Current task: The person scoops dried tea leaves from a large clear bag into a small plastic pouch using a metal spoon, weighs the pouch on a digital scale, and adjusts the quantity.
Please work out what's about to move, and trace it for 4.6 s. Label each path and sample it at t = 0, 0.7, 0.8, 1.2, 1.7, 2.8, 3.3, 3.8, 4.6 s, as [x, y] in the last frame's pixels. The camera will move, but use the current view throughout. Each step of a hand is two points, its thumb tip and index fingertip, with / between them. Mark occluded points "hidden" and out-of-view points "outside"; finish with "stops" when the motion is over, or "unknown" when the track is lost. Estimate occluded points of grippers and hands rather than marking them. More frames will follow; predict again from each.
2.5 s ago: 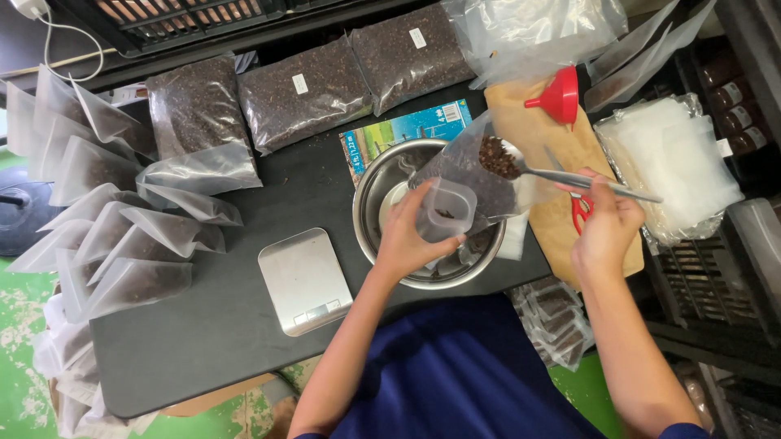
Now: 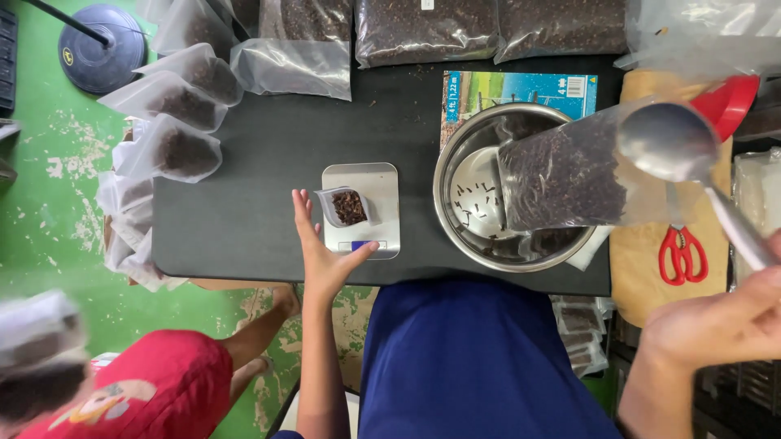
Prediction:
metal spoon: [714, 195] [459, 270] [471, 259] [544, 228] [607, 232] hidden hidden [686, 218] [550, 249]
small translucent plastic pouch: [345, 207] [408, 228] [417, 228] [469, 245] [488, 237] [346, 210] [346, 210] [357, 209] [446, 231]
left hand: [375, 243]/[293, 193] [431, 239]/[402, 191] [433, 239]/[414, 190] [479, 267]/[475, 194] [489, 258]/[482, 180] [364, 240]/[262, 210] [362, 242]/[259, 212] [384, 228]/[323, 187] [455, 253]/[426, 185]
right hand: [773, 278]/[759, 243] [468, 298]/[458, 281] [475, 283]/[465, 268] [565, 216]/[543, 223] [676, 234]/[649, 229] unknown

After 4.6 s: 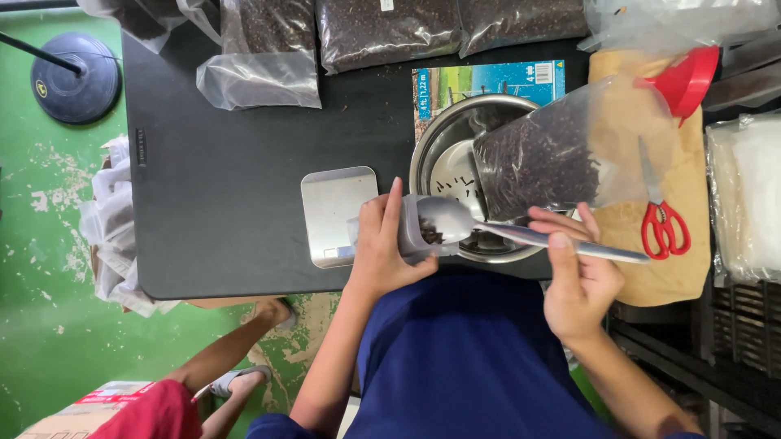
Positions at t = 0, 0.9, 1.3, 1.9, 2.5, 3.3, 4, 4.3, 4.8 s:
metal spoon: [522, 235] [750, 178] [753, 141] [698, 178] [672, 187] [636, 200] stops
small translucent plastic pouch: [421, 227] [320, 219] [312, 219] [312, 219] [349, 226] [442, 259] [346, 261] [197, 209] [189, 208]
left hand: [434, 248]/[396, 183] [348, 227]/[288, 200] [339, 241]/[237, 223] [322, 242]/[231, 226] [364, 235]/[355, 215] [447, 253]/[444, 254] [311, 249]/[314, 256] [187, 232]/[200, 233] [250, 233]/[212, 225]
right hand: [560, 232]/[534, 229] outside outside/[778, 288] [763, 216]/[753, 200] unknown

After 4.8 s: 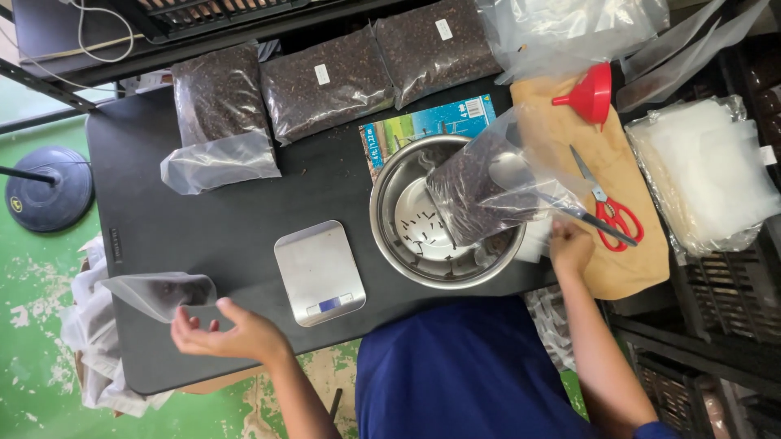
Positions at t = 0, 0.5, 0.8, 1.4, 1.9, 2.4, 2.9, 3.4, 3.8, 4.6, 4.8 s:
small translucent plastic pouch: hidden [541, 292] [462, 274] [403, 292] [377, 274] [375, 253] [415, 250] [421, 248] [437, 252] [452, 251] [436, 278]
left hand: [219, 307]/[180, 308] [494, 350]/[491, 307] [455, 315]/[439, 329] [430, 310]/[423, 320] [416, 287]/[402, 308] [418, 287]/[410, 303] [375, 255]/[368, 242] [346, 243]/[337, 234] [367, 247]/[369, 249] [398, 272]/[378, 226] [471, 324]/[469, 242]
right hand: [556, 224]/[554, 237] [568, 277]/[551, 272] [504, 273]/[473, 265] [427, 318]/[432, 322] [435, 269]/[455, 294] [429, 281]/[413, 262] [440, 286]/[448, 239] [448, 288]/[462, 244] [476, 292]/[473, 238] [490, 295]/[487, 246] [487, 296]/[484, 261]

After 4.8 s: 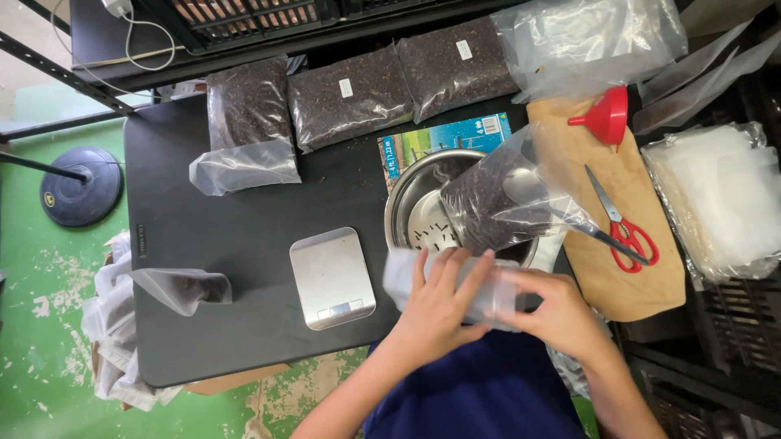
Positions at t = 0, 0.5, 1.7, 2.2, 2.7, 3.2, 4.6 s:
metal spoon: [575, 222] [576, 213] [572, 193] [578, 208] [621, 191] [604, 246] [629, 196]
small translucent plastic pouch: [449, 287] [446, 271] [467, 242] [476, 237] [481, 199] [482, 197] [488, 200]
left hand: [482, 334]/[484, 252] [434, 244]/[445, 229] [455, 218]/[463, 198] [469, 218]/[468, 191] [501, 228]/[467, 163] [506, 232]/[461, 156] [504, 231]/[471, 166]
right hand: [499, 307]/[497, 272] [613, 217]/[610, 218] [591, 203]/[575, 199] [618, 207]/[594, 206] [682, 201]/[656, 197] [633, 261]/[611, 240] [686, 202]/[656, 203]

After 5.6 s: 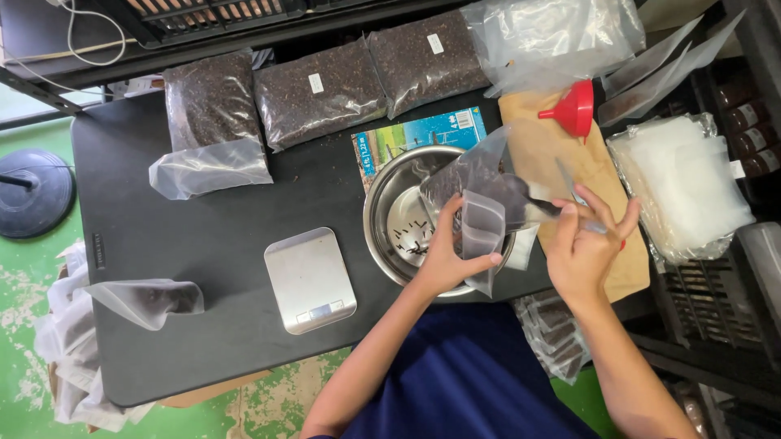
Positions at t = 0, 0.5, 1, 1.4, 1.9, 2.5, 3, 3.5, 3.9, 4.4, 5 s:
metal spoon: [555, 211] [572, 197] [602, 199] [594, 205] [550, 202] [608, 199] [607, 219] [592, 209] [572, 202] stops
small translucent plastic pouch: [481, 238] [473, 222] [475, 199] [458, 202] [461, 214] [476, 199] [450, 217] [309, 272] [292, 285] stops
left hand: [497, 257]/[463, 200] [495, 253]/[459, 189] [489, 231]/[454, 164] [475, 235]/[439, 172] [481, 239]/[449, 181] [489, 234]/[454, 167] [466, 243]/[432, 181] [326, 288]/[282, 256] [327, 292]/[260, 274] [264, 332]/[187, 311] [290, 318]/[213, 296]
right hand: [567, 210]/[550, 227] [616, 199]/[587, 197] [661, 220]/[637, 205] [617, 226]/[602, 209] [581, 197]/[561, 201] [665, 214]/[644, 205] [651, 279]/[636, 250] [634, 223]/[617, 208] [614, 210]/[600, 199] [612, 215]/[599, 205] [608, 211]/[598, 205]

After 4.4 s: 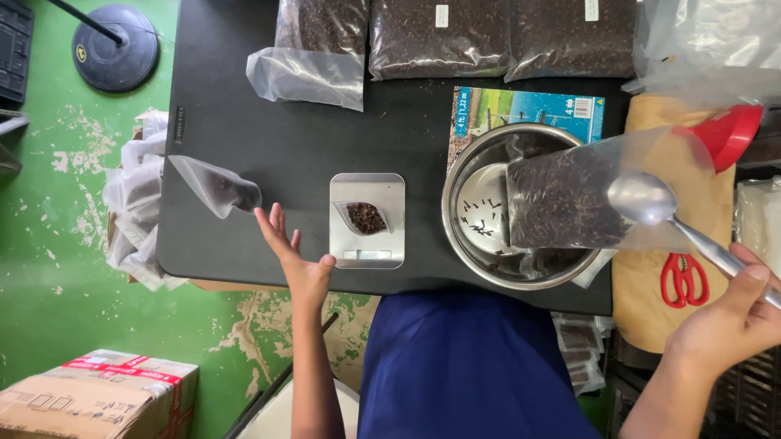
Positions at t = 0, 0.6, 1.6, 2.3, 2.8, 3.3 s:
metal spoon: [702, 241] [707, 237] [762, 252] [448, 227] [476, 240] [757, 238]
left hand: [332, 257]/[260, 210] [357, 252]/[286, 204] [374, 247]/[305, 199] [362, 261]/[274, 222] [347, 261]/[271, 223] [356, 252]/[285, 211]
right hand: [760, 268]/[740, 251] [753, 261]/[738, 250] outside [492, 229]/[469, 221] [522, 306]/[501, 267] outside

